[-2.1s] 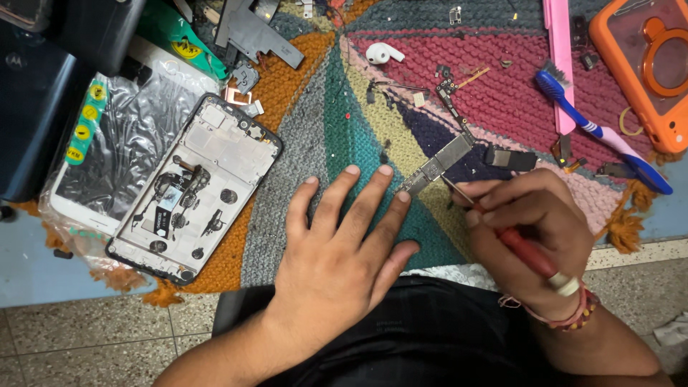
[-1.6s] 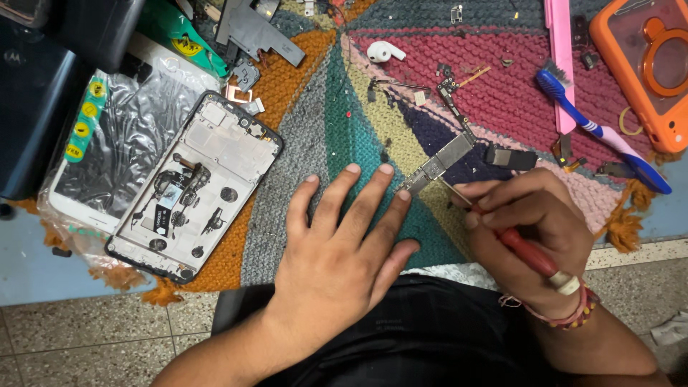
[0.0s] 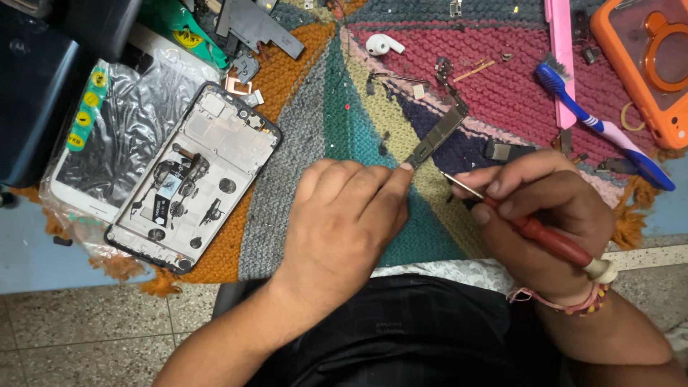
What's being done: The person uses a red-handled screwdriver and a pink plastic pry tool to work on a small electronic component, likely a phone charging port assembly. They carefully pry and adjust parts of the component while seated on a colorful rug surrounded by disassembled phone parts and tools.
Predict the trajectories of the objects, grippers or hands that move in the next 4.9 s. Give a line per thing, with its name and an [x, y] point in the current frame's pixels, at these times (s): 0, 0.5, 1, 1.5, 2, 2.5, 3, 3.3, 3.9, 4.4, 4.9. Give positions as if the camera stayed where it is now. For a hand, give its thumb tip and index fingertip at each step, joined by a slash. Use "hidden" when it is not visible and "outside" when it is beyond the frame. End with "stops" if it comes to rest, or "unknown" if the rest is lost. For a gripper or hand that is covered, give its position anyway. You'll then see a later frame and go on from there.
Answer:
red-handled screwdriver: [532, 229] [537, 234] [579, 204] [578, 149] [524, 150] [534, 153] [531, 156] [529, 157] [525, 155] stops
phone circuit board with metal shields: [443, 129] [455, 140] [454, 144] [451, 136] [432, 126] stops
left hand: [402, 196]/[408, 168] [404, 203]/[411, 178] [414, 201]/[415, 176] [415, 201]/[412, 177] [413, 205]/[411, 177] stops
right hand: [478, 209]/[511, 208] [486, 213]/[513, 210] [523, 186]/[552, 182] [515, 151]/[528, 140] [480, 156]/[493, 147] [482, 168]/[501, 154] [479, 174]/[497, 156] [477, 173]/[492, 156] [475, 170]/[489, 155] [475, 166]/[480, 150] [472, 170]/[483, 152]

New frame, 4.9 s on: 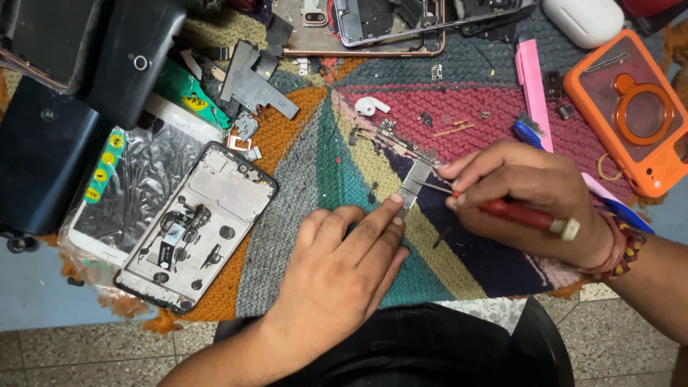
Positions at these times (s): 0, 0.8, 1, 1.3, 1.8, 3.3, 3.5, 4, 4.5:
red-handled screwdriver: [497, 207] [488, 208] [487, 209] [488, 209] [486, 209] [511, 181] [608, 144] [432, 145] [427, 185]
blue and pink toothbrush: [587, 180] [587, 180] [587, 180] [587, 180] [587, 180] [587, 180] [582, 164] [568, 123] [618, 158]
left hand: [402, 254]/[397, 220] [404, 275]/[394, 221] [404, 274]/[394, 220] [403, 274]/[394, 221] [403, 274]/[395, 221] [396, 304]/[400, 226] [384, 292]/[401, 226] [382, 292]/[400, 227] [379, 287]/[398, 228]
right hand: [454, 218]/[462, 203] [450, 216]/[456, 204] [447, 218]/[454, 205] [448, 217]/[454, 204] [447, 214]/[454, 204] [469, 187]/[476, 176] [521, 149]/[527, 155] [532, 135]/[558, 104] [488, 199]/[494, 159]

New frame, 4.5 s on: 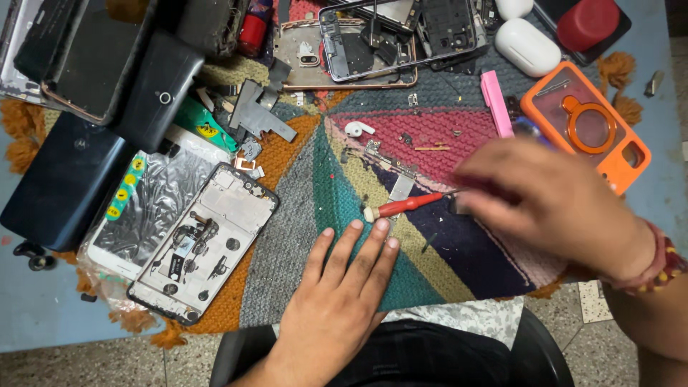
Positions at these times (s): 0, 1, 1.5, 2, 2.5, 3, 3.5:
red-handled screwdriver: [414, 202] [434, 83] stops
pink utility knife: [502, 121] [502, 121] [502, 121] [507, 126] [507, 126] [520, 196] [502, 210]
small black speaker module: [464, 203] [480, 208] [480, 208] [480, 208] [480, 208] hidden hidden
right hand: [465, 207]/[465, 174] [470, 122]/[473, 92] [513, 136]/[535, 111] [507, 153]/[522, 126] [522, 161]/[532, 106] [469, 216]/[486, 202] [447, 220]/[461, 213]

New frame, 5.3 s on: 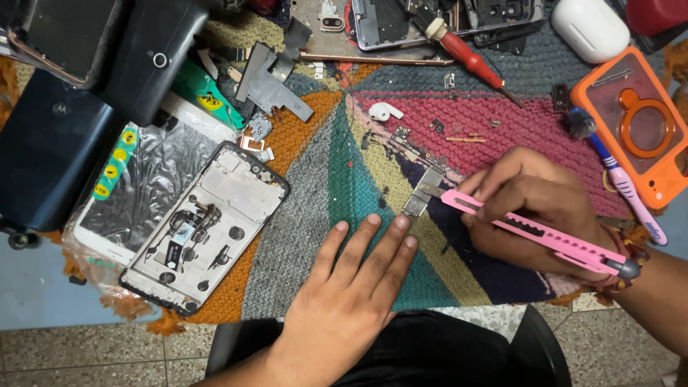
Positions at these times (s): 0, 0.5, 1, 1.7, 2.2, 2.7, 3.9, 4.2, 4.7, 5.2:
pink utility knife: [536, 232] [536, 233] [537, 234] [535, 239] [522, 254] [522, 256] [511, 265] [513, 261] stops
left hand: [390, 290]/[407, 240] [391, 294]/[407, 240] [391, 289]/[407, 239] [392, 297]/[409, 241] [391, 306]/[410, 240] [390, 308]/[410, 241] [391, 299]/[408, 241] stops
right hand: [466, 226]/[487, 222] [466, 226]/[487, 223] [466, 225]/[487, 219] [465, 229]/[482, 221] [463, 236]/[471, 226] [457, 232]/[465, 225] [463, 248]/[464, 234] [465, 240]/[467, 227] [459, 241]/[470, 229] [460, 236]/[466, 225]

